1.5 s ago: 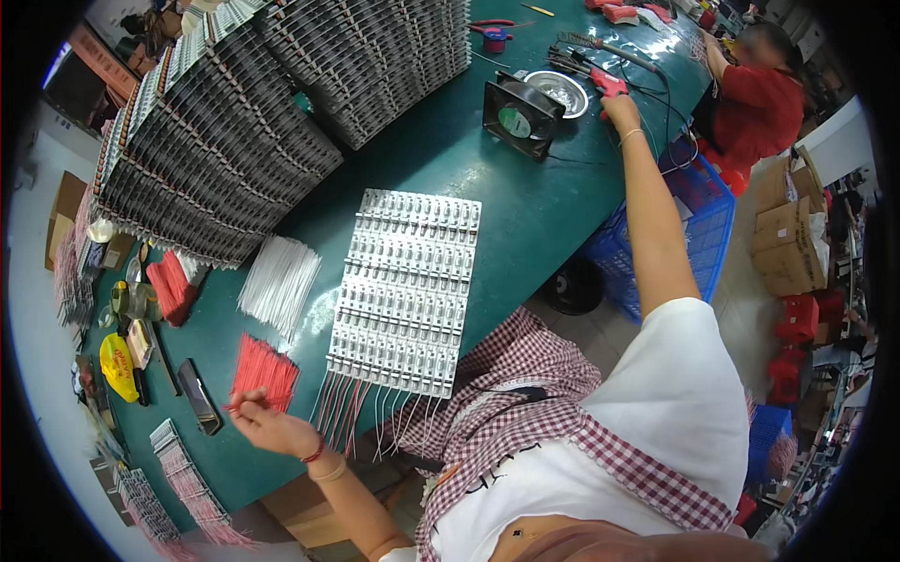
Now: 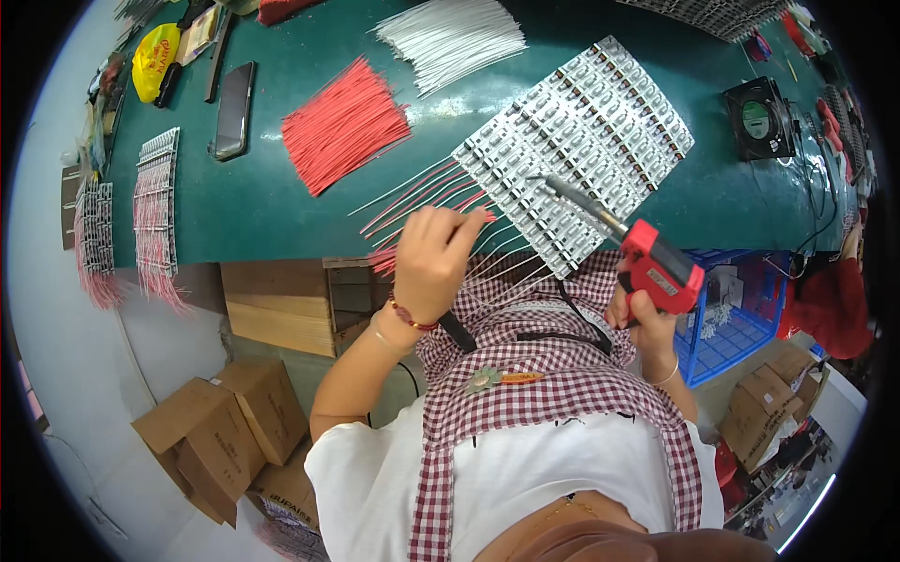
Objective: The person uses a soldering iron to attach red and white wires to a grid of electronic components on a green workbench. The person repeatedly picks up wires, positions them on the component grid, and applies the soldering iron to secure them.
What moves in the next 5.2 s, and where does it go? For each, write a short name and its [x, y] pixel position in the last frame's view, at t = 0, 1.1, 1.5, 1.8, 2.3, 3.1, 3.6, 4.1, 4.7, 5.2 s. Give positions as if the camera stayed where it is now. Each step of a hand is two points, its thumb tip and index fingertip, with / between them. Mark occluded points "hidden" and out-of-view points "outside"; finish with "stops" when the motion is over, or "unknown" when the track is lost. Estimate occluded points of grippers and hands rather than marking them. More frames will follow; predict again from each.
red soldering gun: [652, 263] [616, 302] [615, 305] [625, 309] [629, 310] [632, 316] [628, 323] [637, 328] [627, 329] [622, 328]
small bunch of red wires: [429, 242] hidden hidden [447, 246] [458, 255] [457, 252] [464, 261] [465, 263] [471, 270] [472, 270]
right hand: [637, 295]/[617, 259] [589, 329]/[594, 325] [589, 328]/[591, 321] [593, 342]/[595, 328] [595, 345]/[595, 334] [598, 350]/[600, 335] [594, 351]/[598, 338] stops

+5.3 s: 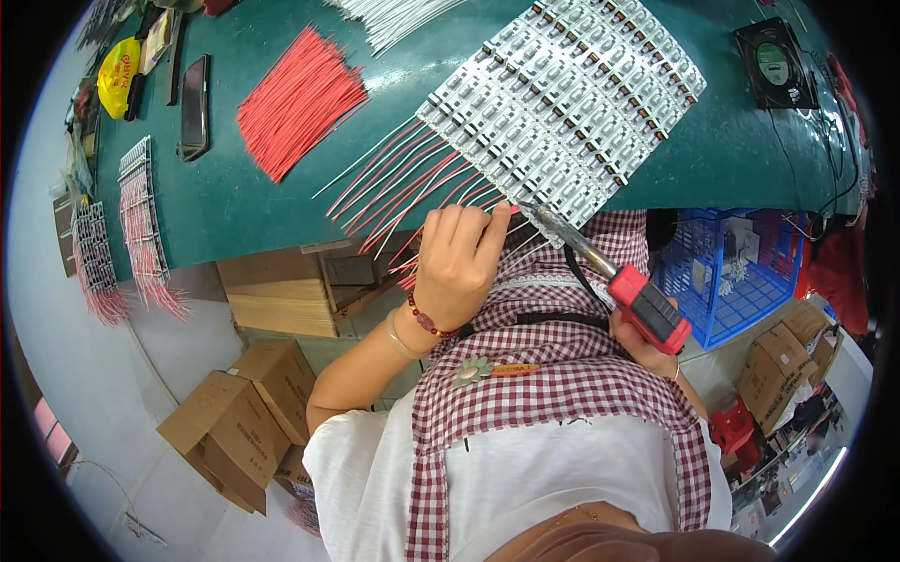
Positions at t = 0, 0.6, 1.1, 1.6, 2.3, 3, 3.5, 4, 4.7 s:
red soldering gun: [638, 299] [658, 298] [644, 300] [642, 305] [642, 302] [827, 284] [836, 219] [731, 155] [743, 138]
white component grid panel: [565, 108] [565, 108] [565, 108] [565, 108] [565, 108] [565, 108] [565, 108] [566, 100] [551, 81]
small bunch of red wires: [456, 244] [452, 242] [465, 253] [465, 253] [465, 254] [457, 256] [424, 255] [513, 273] [464, 253]
left hand: [489, 225]/[505, 206] [488, 218]/[501, 205] [500, 233]/[514, 216] [500, 232]/[514, 217] [503, 229]/[511, 216] [491, 227]/[499, 218] [448, 243]/[451, 240] [552, 275]/[553, 271] [519, 251]/[524, 241]
right hand: [607, 326]/[612, 313] [617, 331]/[620, 315] [610, 327]/[614, 318] [613, 336]/[618, 322] [615, 333]/[617, 319] [817, 293]/[811, 249] [828, 215]/[816, 186] [731, 165]/[694, 134] [747, 155]/[701, 124]

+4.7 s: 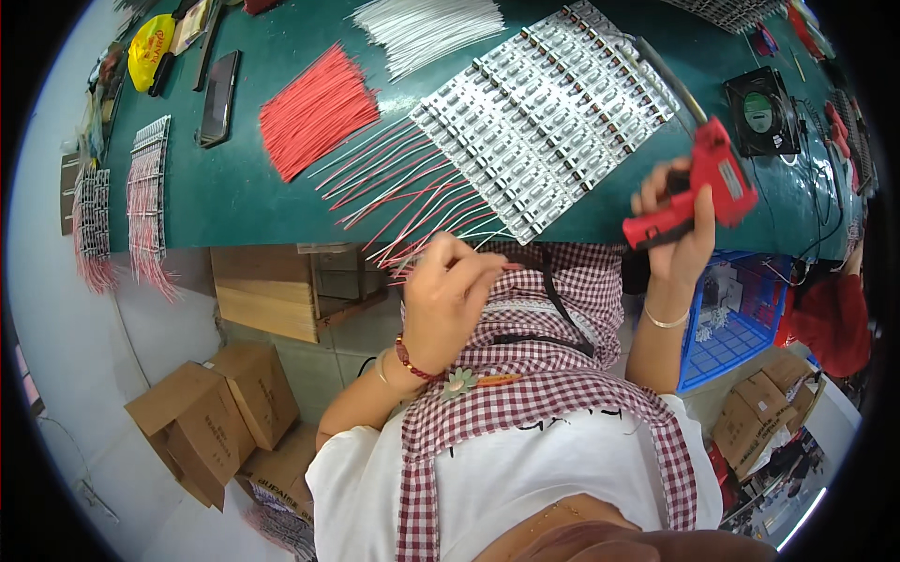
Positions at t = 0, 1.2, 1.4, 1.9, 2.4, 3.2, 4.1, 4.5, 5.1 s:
red soldering gun: [714, 178] [617, 320] [626, 326] [633, 331] [622, 332] [624, 337] [627, 342] [626, 342] [715, 265]
left hand: [498, 270]/[504, 261] [482, 240]/[491, 228] [483, 239]/[490, 229] [484, 238]/[492, 228] [490, 248]/[504, 235] [492, 245]/[503, 234] [500, 258]/[515, 243] [499, 255]/[516, 244] [478, 271]/[473, 267]
right hand: [717, 193]/[676, 166] [586, 346]/[590, 333] [588, 352]/[592, 338] [590, 353]/[595, 338] [591, 352]/[593, 338] [593, 352]/[596, 338] [598, 356]/[602, 338] [599, 355]/[603, 340] [707, 289]/[680, 253]

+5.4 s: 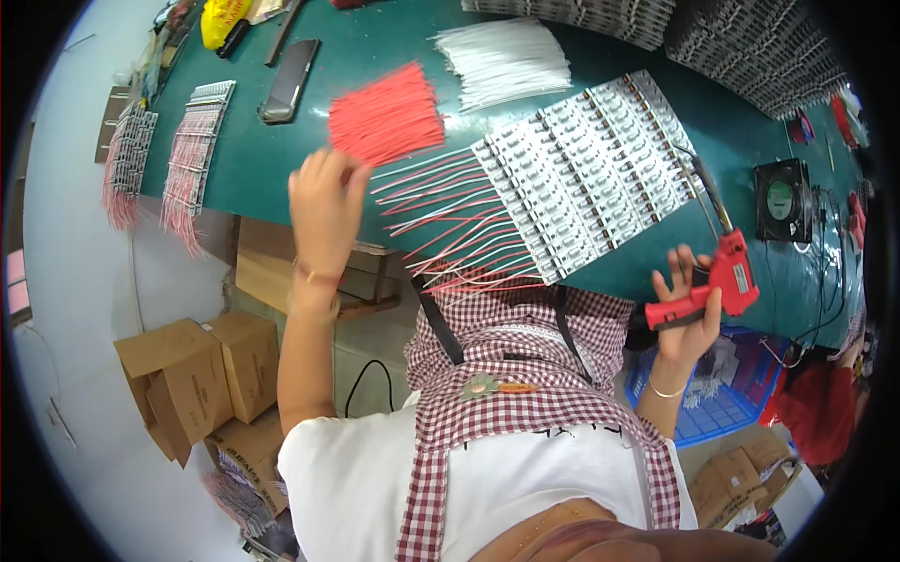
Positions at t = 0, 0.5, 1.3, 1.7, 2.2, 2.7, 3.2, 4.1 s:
red soldering gun: [727, 275] [685, 239] [654, 226] [651, 224] [633, 189] [614, 205] [637, 214] [608, 216]
small bunch of white wires: hidden [499, 59] [454, 30] [469, 52] hidden hidden hidden [499, 247]
left hand: [375, 172]/[366, 172] [522, 81]/[518, 68] [455, 7]/[467, 5] [475, 42]/[488, 51] [476, 179]/[487, 166] [490, 193]/[491, 178] [445, 64]/[457, 65] [544, 254]/[545, 254]
right hand: [721, 288]/[700, 256] [677, 249]/[652, 227] [644, 237]/[627, 206] [635, 232]/[629, 202] [618, 196]/[600, 181] [596, 217]/[584, 202] [627, 225]/[607, 200] [568, 252]/[563, 250]

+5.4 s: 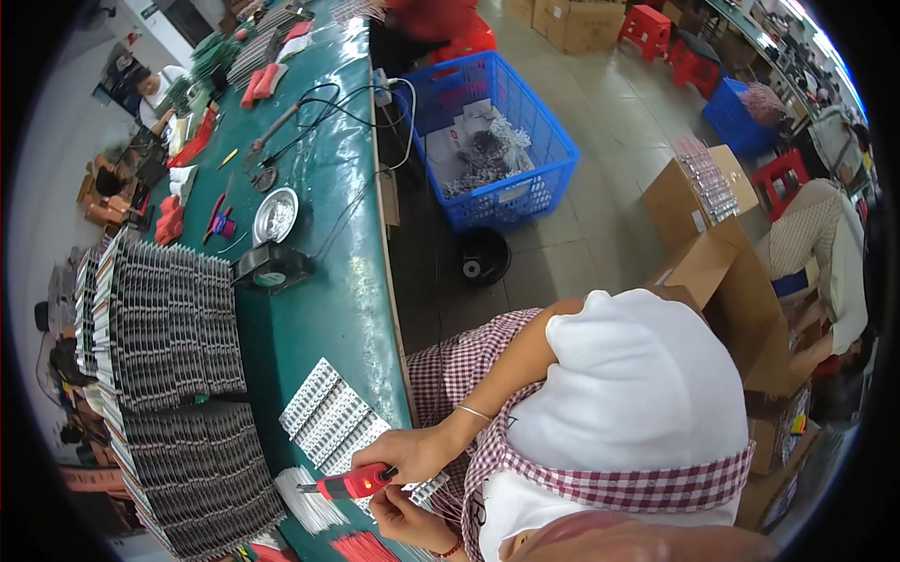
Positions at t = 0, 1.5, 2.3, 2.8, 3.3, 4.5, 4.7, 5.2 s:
red soldering gun: [357, 482] [379, 482] [368, 459] [371, 465] [379, 460] [377, 431] stops
small bunch of white wires: hidden [416, 513] [413, 512] [417, 514] hidden [393, 529] stops
left hand: [386, 487]/[393, 486] [413, 492]/[414, 491] [410, 488]/[407, 490] [414, 487]/[415, 488] [426, 493]/[423, 496] [380, 507]/[363, 501] stops
right hand: [390, 483]/[366, 475] [408, 490]/[379, 480] [400, 488]/[396, 476] [405, 492]/[405, 483] [405, 481]/[391, 466] [396, 445]/[398, 441] [410, 447]/[403, 440] [412, 452]/[401, 445]

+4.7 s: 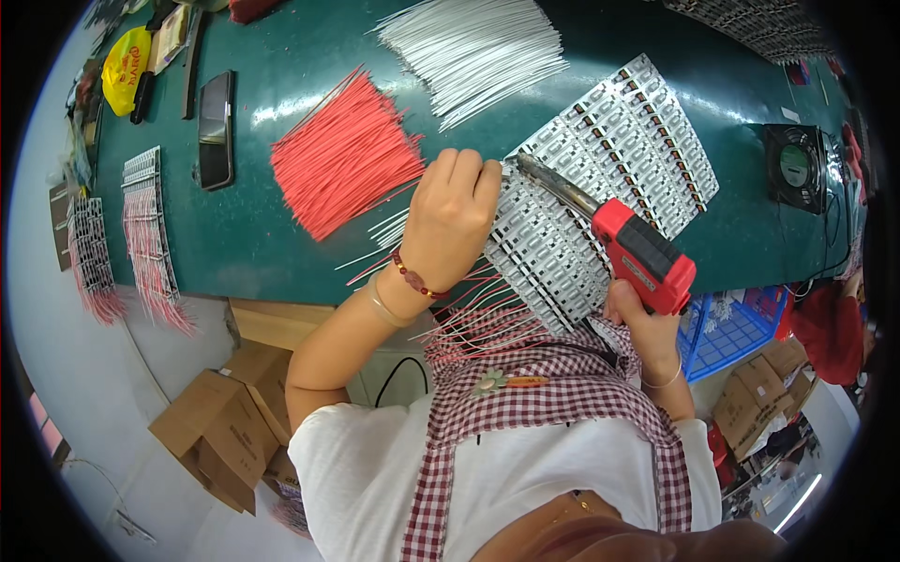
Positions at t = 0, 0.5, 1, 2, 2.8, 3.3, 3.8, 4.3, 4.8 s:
red soldering gun: [637, 251] [637, 253] [638, 254] [639, 264] [657, 276] [637, 277] [637, 280] [648, 281] [645, 287]
small bunch of white wires: [430, 208] [432, 207] [433, 208] [443, 217] [442, 222] [449, 224] [450, 223] [454, 224] [446, 223]
left hand: [481, 192]/[490, 167] [480, 190]/[495, 163] [480, 191]/[494, 164] [489, 201]/[503, 177] [497, 206]/[511, 183] [499, 209]/[513, 184] [498, 209]/[513, 187] [499, 210]/[513, 186] [491, 212]/[507, 187]
right hand: [604, 284]/[609, 268] [603, 291]/[609, 271] [604, 291]/[612, 269] [613, 295]/[615, 275] [625, 302]/[625, 271] [612, 306]/[614, 287] [611, 307]/[615, 284] [611, 313]/[614, 293] [613, 315]/[614, 289]

